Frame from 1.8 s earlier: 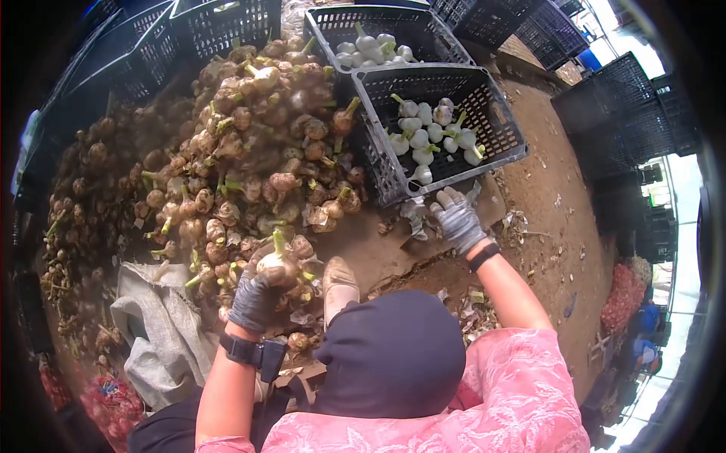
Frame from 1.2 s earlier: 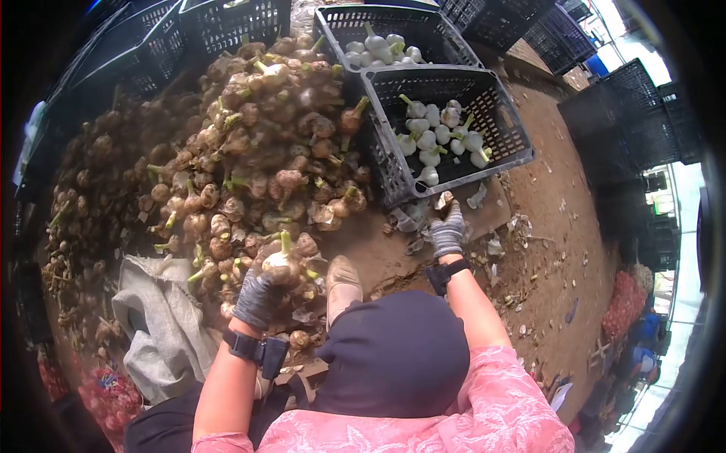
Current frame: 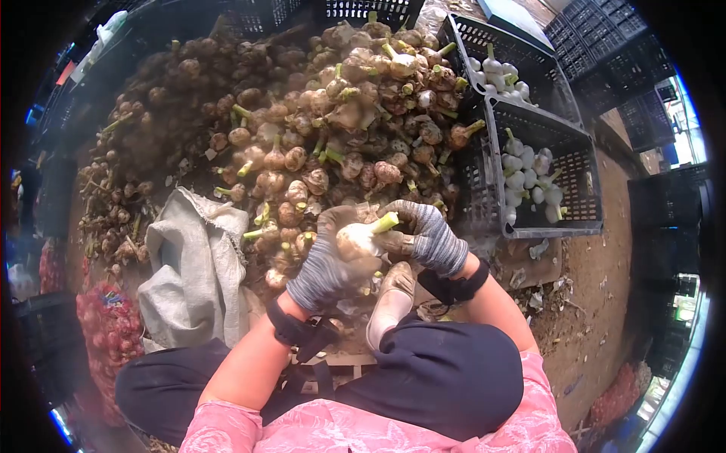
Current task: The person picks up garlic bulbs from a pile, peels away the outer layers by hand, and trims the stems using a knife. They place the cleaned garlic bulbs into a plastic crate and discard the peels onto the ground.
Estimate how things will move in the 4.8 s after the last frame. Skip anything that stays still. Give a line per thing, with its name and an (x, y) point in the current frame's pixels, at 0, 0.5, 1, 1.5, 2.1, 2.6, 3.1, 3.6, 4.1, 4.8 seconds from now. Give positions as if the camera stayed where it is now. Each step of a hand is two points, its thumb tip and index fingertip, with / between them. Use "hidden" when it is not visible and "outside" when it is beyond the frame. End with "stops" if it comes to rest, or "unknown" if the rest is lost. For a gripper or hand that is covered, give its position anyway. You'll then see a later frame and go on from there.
garlic bulb with green stem: (356, 240) (343, 221) (339, 227) (364, 280) (372, 256) (352, 246) (359, 241) (372, 247) (541, 166) hidden
piece of garlic peel: hidden hidden (372, 241) (440, 183) hidden hidden hidden hidden hidden hidden
left hand: (377, 265)/(359, 213) (360, 246)/(345, 206) (359, 251)/(352, 219) (370, 305)/(383, 275) (391, 283)/(377, 234) (354, 234)/(363, 224) (356, 231)/(365, 220) (366, 250)/(377, 231) (356, 248)/(358, 244) (342, 233)/(328, 207)
right hand: (381, 241)/(375, 225) (378, 234)/(370, 215) (382, 238)/(368, 226) (438, 208)/(431, 196) (395, 255)/(396, 243) (410, 232)/(400, 228) (388, 239)/(386, 231) (406, 284)/(403, 243) (431, 181)/(431, 164) (373, 197)/(380, 176)

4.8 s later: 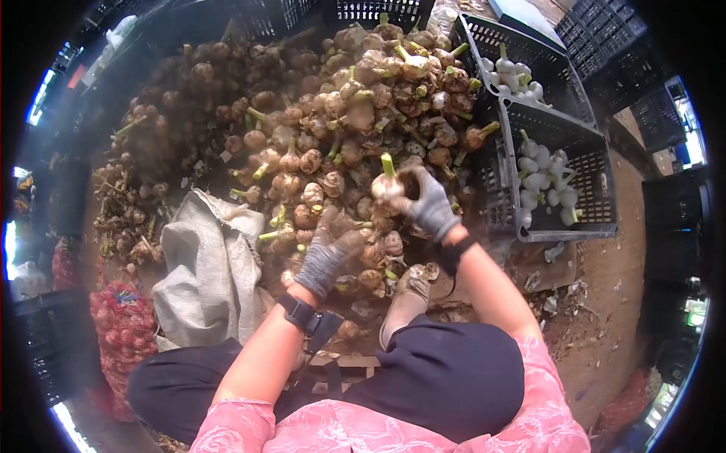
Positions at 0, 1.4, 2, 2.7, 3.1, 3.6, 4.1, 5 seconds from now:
garlic bulb with green stem: (388, 189) (364, 244) (381, 251) (387, 255) (388, 259) (390, 261) (386, 257) (383, 261)
left hand: (357, 236)/(344, 209) (371, 251)/(367, 223) (393, 270)/(386, 228) (396, 280)/(394, 235) (400, 282)/(388, 234) (403, 290)/(395, 240) (389, 270)/(392, 235) (399, 289)/(389, 238)
right hand: (388, 200)/(395, 179) (400, 242)/(388, 234) (414, 255)/(418, 233) (407, 264)/(410, 248) (417, 248)/(420, 238) (424, 235)/(420, 232) (414, 247)/(413, 241) (410, 256)/(410, 252)

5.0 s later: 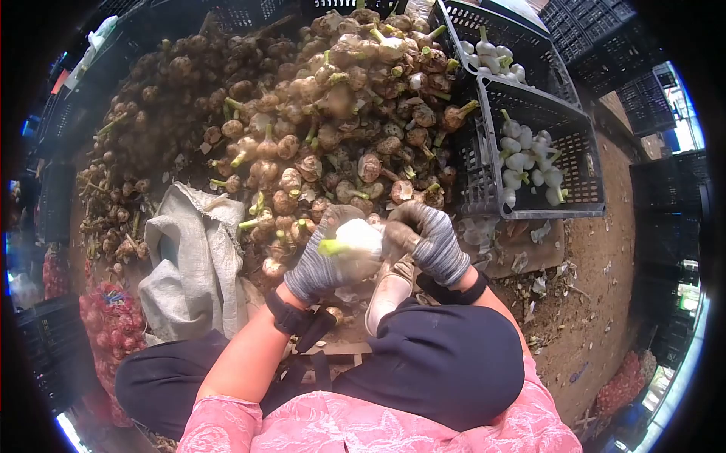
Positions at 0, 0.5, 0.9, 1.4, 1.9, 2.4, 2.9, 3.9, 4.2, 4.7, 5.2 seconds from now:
garlic bulb with green stem: (358, 240) (356, 232) (358, 237) (361, 243) (345, 232) (353, 242) (358, 246) (360, 231) (342, 231) (347, 232) (533, 160)
left hand: (377, 269)/(364, 217) (365, 253)/(375, 227) (377, 264)/(366, 211) (374, 272)/(369, 213) (357, 253)/(357, 219) (349, 235)/(362, 224) (359, 246)/(368, 223) (377, 241)/(361, 211) (336, 231)/(350, 206) (333, 212)/(348, 210) (323, 200)/(337, 209)
right hand: (387, 234)/(386, 230) (384, 237)/(381, 227) (391, 224)/(402, 202) (384, 236)/(382, 231) (393, 232)/(394, 209) (369, 247)/(374, 223) (379, 260)/(381, 232) (384, 239)/(385, 225) (394, 232)/(394, 223) (419, 257)/(412, 243) (525, 185)/(500, 154)

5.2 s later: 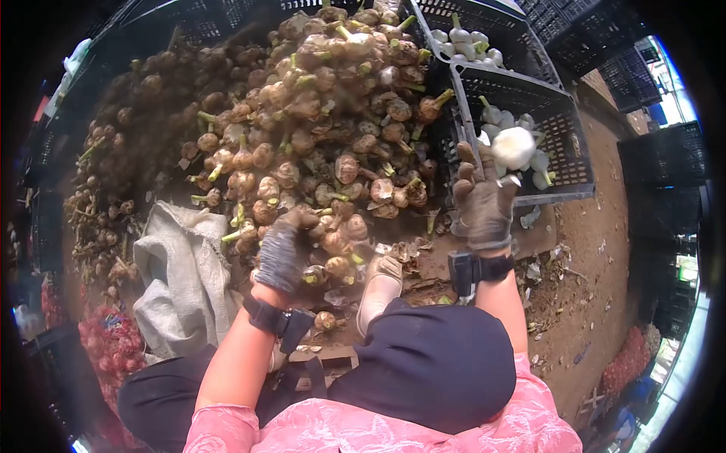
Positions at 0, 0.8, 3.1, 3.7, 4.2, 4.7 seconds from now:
garlic bulb with green stem: hidden (326, 233) (331, 253) (341, 262) (343, 259) (334, 247)
left hand: (297, 208)/(312, 216) (350, 242)/(331, 205) (351, 279)/(342, 218) (359, 293)/(351, 235) (357, 283)/(351, 230) (366, 281)/(343, 217)
right hand: (506, 174)/(477, 144) (349, 220)/(349, 193) (418, 261)/(412, 240) (371, 270)/(366, 249) (370, 267)/(368, 243) (368, 253)/(366, 234)

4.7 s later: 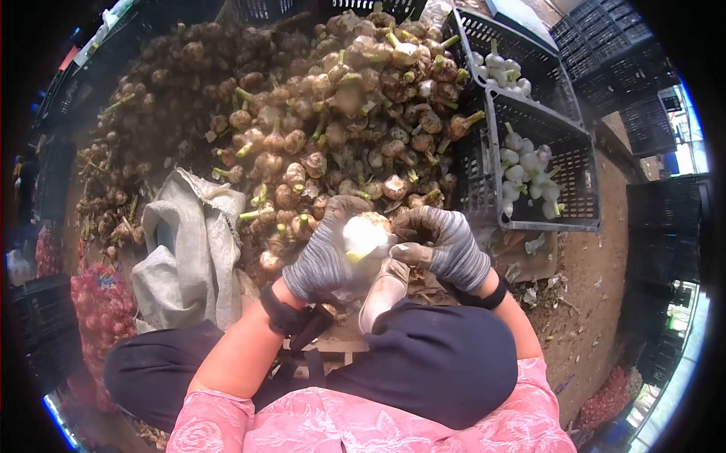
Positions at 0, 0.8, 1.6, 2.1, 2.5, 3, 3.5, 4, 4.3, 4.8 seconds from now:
garlic bulb with green stem: (366, 236) (330, 235) (398, 250) (549, 99) hidden hidden hidden hidden hidden hidden
brown-skinned garlic bulb with green stem: (457, 127) (457, 127) (457, 127) (457, 127) (456, 129) (416, 155) (351, 200) (348, 204) (354, 206) (352, 200)
left hand: (391, 271)/(377, 210) (362, 299)/(364, 217) (380, 234)/(393, 217) (356, 190)/(363, 201) (354, 185)/(358, 186) (335, 176)/(339, 184) (375, 213)/(350, 176) (370, 218)/(350, 182) (337, 190)/(369, 195) (337, 189)/(357, 184)
right hand: (398, 246)/(397, 229) (368, 320)/(387, 274) (410, 275)/(416, 200) (483, 123)/(485, 121) (444, 129)/(451, 123) (346, 98)/(340, 82) (360, 189)/(366, 184) (365, 200)/(364, 187) (376, 196)/(370, 193) (378, 211)/(362, 198)

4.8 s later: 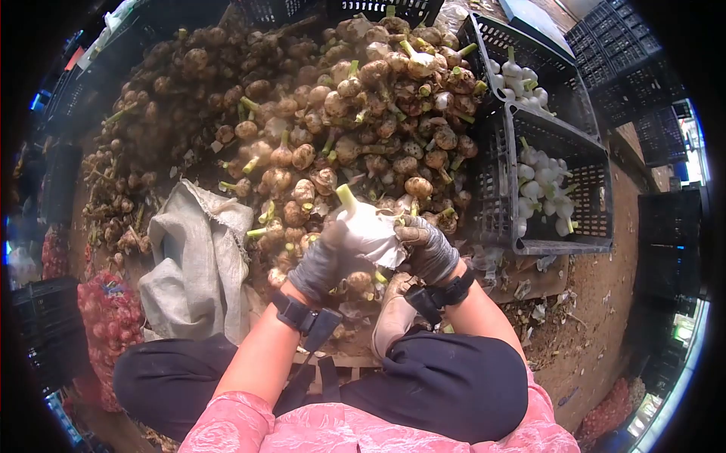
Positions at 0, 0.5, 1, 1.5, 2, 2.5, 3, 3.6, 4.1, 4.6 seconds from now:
brown-skinned garlic bulb with green stem: (363, 229) (365, 242) (373, 251) (370, 254) (375, 235) (369, 251) (375, 256) (544, 223) hidden hidden
left hand: (348, 224)/(369, 211) (374, 263)/(376, 221) (378, 272)/(384, 248) (379, 275)/(385, 234) (386, 258)/(378, 217) (348, 235)/(374, 216) (358, 254)/(383, 232) (375, 262)/(380, 255) (368, 256)/(373, 254) (404, 263)/(389, 215)
right hand: (390, 242)/(374, 226) (435, 274)/(430, 251) (402, 256)/(400, 247) (414, 228)/(420, 223) (403, 240)/(404, 230) (430, 224)/(432, 221) (417, 252)/(416, 244) (522, 245)/(506, 206) (379, 215)/(385, 210) (392, 247)/(390, 226)

